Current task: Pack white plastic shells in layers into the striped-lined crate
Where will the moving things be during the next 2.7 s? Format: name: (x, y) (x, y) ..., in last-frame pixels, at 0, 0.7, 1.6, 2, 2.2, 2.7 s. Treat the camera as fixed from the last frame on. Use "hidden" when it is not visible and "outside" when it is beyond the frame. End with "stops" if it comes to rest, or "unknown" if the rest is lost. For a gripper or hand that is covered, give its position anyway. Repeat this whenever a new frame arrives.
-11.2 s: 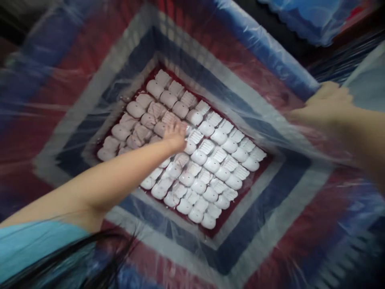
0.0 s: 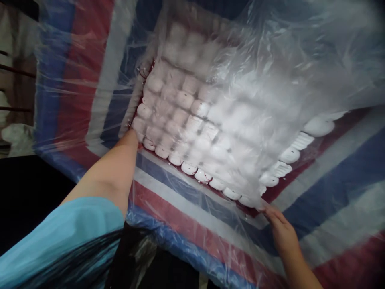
translucent plastic sheet: hidden (225, 118) (217, 123) (215, 114) (210, 111) (213, 115)

